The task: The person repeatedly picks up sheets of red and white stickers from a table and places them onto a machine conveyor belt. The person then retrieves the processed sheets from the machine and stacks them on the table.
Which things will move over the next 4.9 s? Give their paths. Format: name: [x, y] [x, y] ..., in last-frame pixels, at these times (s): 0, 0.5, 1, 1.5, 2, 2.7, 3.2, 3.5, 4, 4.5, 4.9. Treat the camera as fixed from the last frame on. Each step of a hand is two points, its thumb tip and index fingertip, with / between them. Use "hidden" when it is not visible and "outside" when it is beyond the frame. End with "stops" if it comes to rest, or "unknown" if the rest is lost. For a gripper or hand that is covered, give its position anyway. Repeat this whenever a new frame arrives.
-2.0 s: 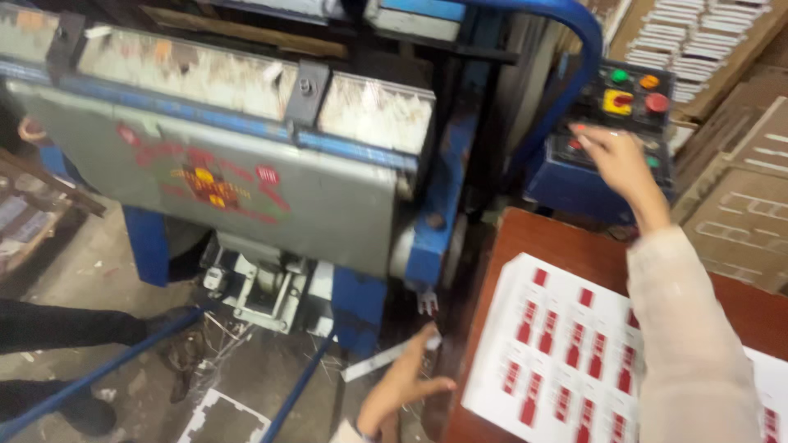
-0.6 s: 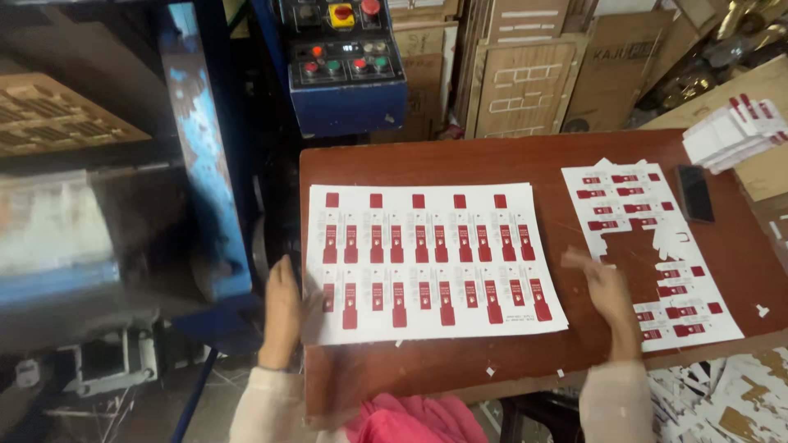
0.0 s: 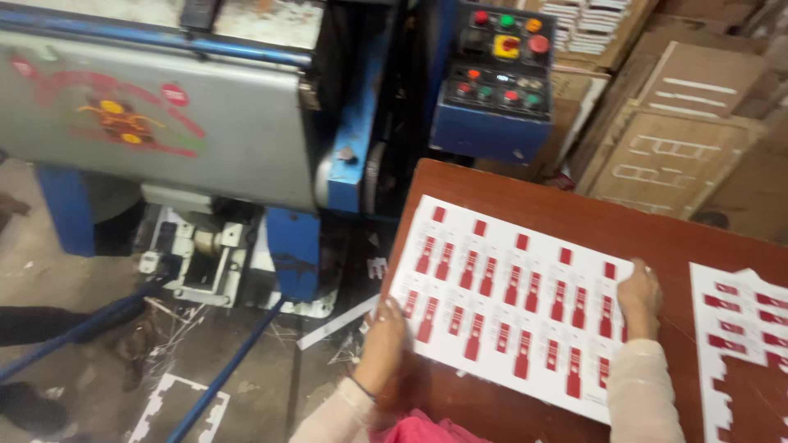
red and white sticker sheet: [511, 304] [428, 231] [428, 231] [428, 231] hidden hidden hidden hidden hidden hidden hidden
red and white sticker sheet: hidden hidden [7, 85] [464, 248] [527, 308] [501, 256] [501, 256] [501, 256] [501, 256] hidden hidden
red and white sticker sheet: hidden hidden outside outside hidden hidden [84, 109] outside [513, 286] [527, 299] [518, 299]
left hand: [389, 329]/[387, 295] [361, 301]/[355, 270] [303, 281]/[340, 276] [318, 261]/[341, 252] [387, 338]/[379, 284] [399, 350]/[382, 286] [360, 322]/[361, 306] [311, 295]/[344, 293] [373, 275]/[389, 273] [390, 333]/[382, 289] [390, 321]/[390, 308]
right hand: [630, 273]/[637, 254] [400, 88]/[398, 76] [144, 83]/[127, 72] [624, 347]/[610, 312] [655, 314]/[675, 282] [545, 201]/[540, 189] [204, 150]/[196, 134] [201, 81]/[168, 77] [677, 400]/[643, 360] [645, 300]/[668, 271] [631, 267]/[637, 250]

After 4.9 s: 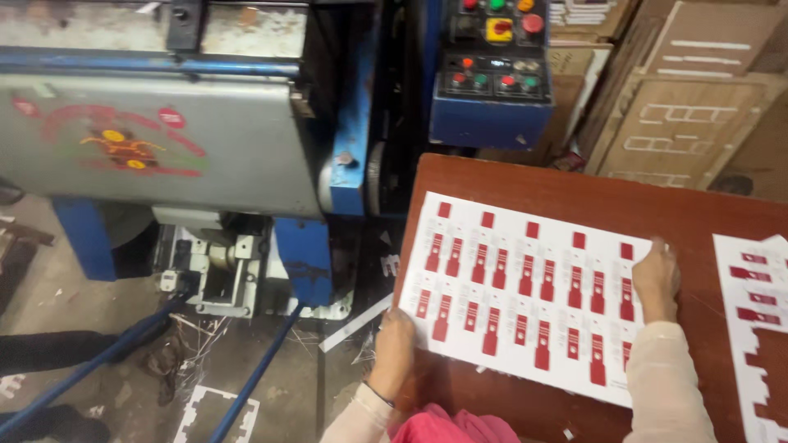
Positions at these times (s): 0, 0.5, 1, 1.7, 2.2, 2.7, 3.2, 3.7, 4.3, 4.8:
red and white sticker sheet: [529, 298] [478, 244] [478, 244] hidden hidden hidden hidden hidden hidden hidden
red and white sticker sheet: hidden hidden outside [539, 301] [537, 288] [532, 252] [532, 252] [532, 252] hidden hidden
red and white sticker sheet: hidden hidden outside outside outside [13, 190] [91, 123] [184, 124] [547, 291] [537, 279]
left hand: [400, 329]/[399, 316] [387, 330]/[368, 292] [344, 300]/[373, 292] [426, 274]/[430, 261] [402, 324]/[409, 287] [421, 335]/[402, 280] [379, 293]/[374, 270] [262, 260]/[302, 240] [420, 312]/[403, 272] [416, 325]/[406, 294]
right hand: [650, 252]/[656, 233] [424, 86]/[421, 82] [128, 121]/[99, 120] [698, 400]/[664, 363] [664, 243]/[667, 217] [587, 200]/[586, 180] [222, 159]/[212, 140] [428, 168]/[407, 158] [714, 343]/[697, 319] [662, 244]/[662, 224]

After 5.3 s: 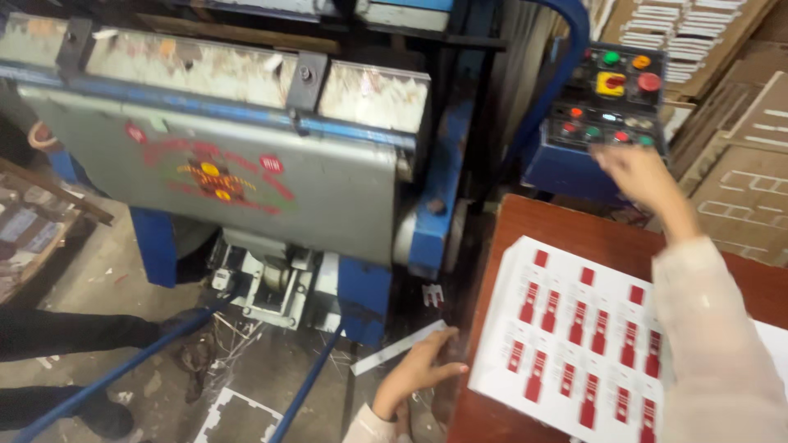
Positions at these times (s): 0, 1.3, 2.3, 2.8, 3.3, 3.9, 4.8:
red and white sticker sheet: hidden [629, 372] [616, 331] [616, 331] [616, 331] hidden hidden
red and white sticker sheet: hidden [307, 200] [247, 157] [218, 136] [353, 188] [666, 382] [630, 348]
left hand: [465, 370]/[456, 329] [508, 338]/[498, 317] [507, 399]/[496, 322] [450, 348]/[447, 327] [340, 298]/[398, 280] [506, 364]/[491, 322] [499, 367]/[481, 315]
right hand: [594, 164]/[587, 158] outside [671, 284]/[665, 259] [318, 187]/[308, 164] [507, 231]/[478, 210] outside [674, 241]/[660, 227]

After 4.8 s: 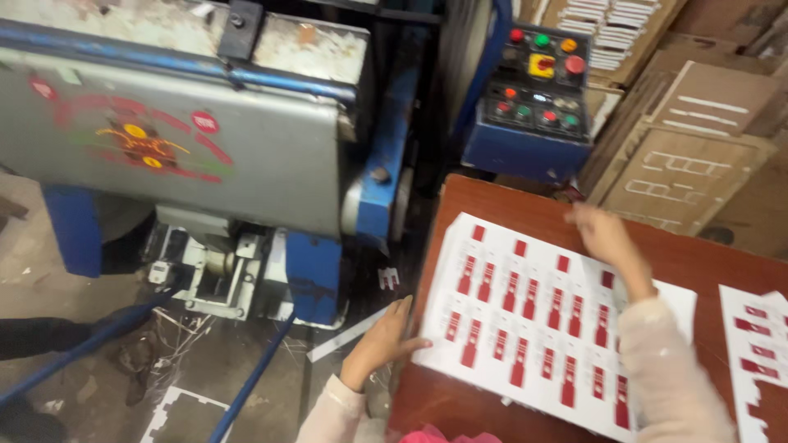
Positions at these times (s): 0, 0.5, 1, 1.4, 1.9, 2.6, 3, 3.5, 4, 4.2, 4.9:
red and white sticker sheet: hidden [89, 127] [357, 224] [560, 328] [566, 333] [572, 324] [568, 323] [561, 324] [556, 318] [555, 320] [505, 268]
left hand: [424, 350]/[408, 301] [383, 311]/[382, 298] [279, 283]/[328, 264] [434, 321]/[435, 308] [416, 370]/[416, 330] [453, 352]/[417, 303] [481, 314]/[466, 278] [443, 289]/[436, 272] [437, 286]/[445, 285] [437, 288]/[436, 283] [442, 300]/[433, 283]
right hand: [583, 219]/[571, 207] [208, 172]/[199, 163] [543, 269]/[514, 248] [693, 436]/[663, 411] [672, 293]/[674, 274] [531, 304]/[560, 280] [543, 355]/[560, 327] [641, 341]/[673, 331] [642, 334]/[671, 323] [641, 334]/[672, 320] [515, 186]/[517, 178]

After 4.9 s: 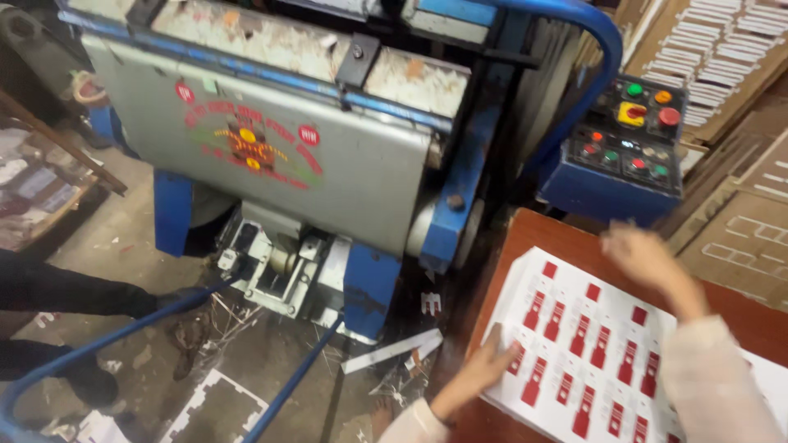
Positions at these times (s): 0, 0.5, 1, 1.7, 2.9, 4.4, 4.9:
red and white sticker sheet: hidden [236, 138] [492, 231] [642, 402] [593, 307] hidden hidden
red and white sticker sheet: hidden hidden [205, 212] hidden [249, 116] [665, 402] [620, 339]
left hand: [513, 346]/[500, 327] [460, 335]/[461, 323] [364, 281]/[402, 263] [472, 418]/[483, 346] [449, 359]/[449, 339] [488, 374]/[514, 336] [500, 398]/[489, 341]
right hand: [602, 242]/[604, 233] [302, 176]/[293, 161] [672, 332]/[637, 306] [785, 417]/outside [327, 178]/[321, 154] [785, 400]/outside [701, 276]/[702, 259]

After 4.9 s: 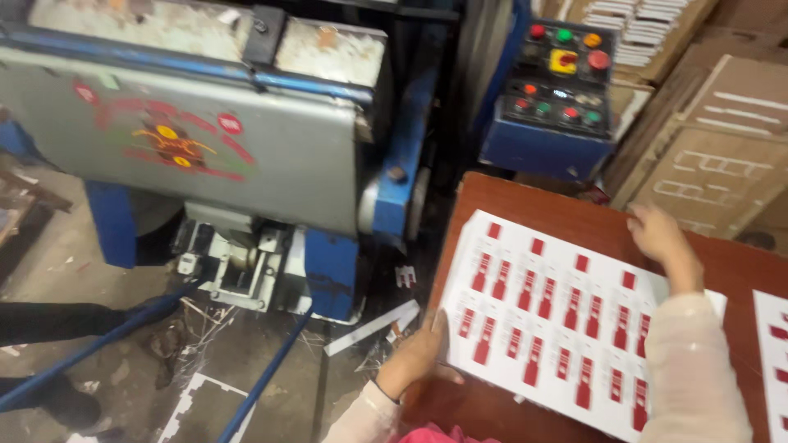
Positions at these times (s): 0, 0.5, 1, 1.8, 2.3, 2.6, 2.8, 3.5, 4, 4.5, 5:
red and white sticker sheet: hidden [163, 140] [399, 175] [553, 332] [557, 312] [557, 312] [557, 312] [557, 312] hidden hidden hidden
red and white sticker sheet: hidden hidden [77, 217] [77, 217] [77, 217] [77, 217] [77, 217] [451, 205] [595, 335] [568, 322] [548, 291]
left hand: [447, 363]/[434, 310] [416, 343]/[414, 317] [285, 277]/[330, 256] [432, 375]/[438, 318] [444, 375]/[433, 301] [419, 326]/[405, 269] [404, 312]/[403, 289] [294, 260]/[340, 244] [455, 338]/[436, 292] [431, 343]/[429, 305] [421, 334]/[406, 279]
right hand: [627, 218]/[628, 201] [221, 170]/[212, 157] [568, 241]/[526, 229] [710, 323]/[729, 298] [665, 276]/[669, 243] [535, 101]/[527, 93] [312, 132]/[309, 100] [672, 324]/[617, 287] [754, 414]/[743, 390] [699, 298]/[691, 279] [549, 106]/[548, 94]

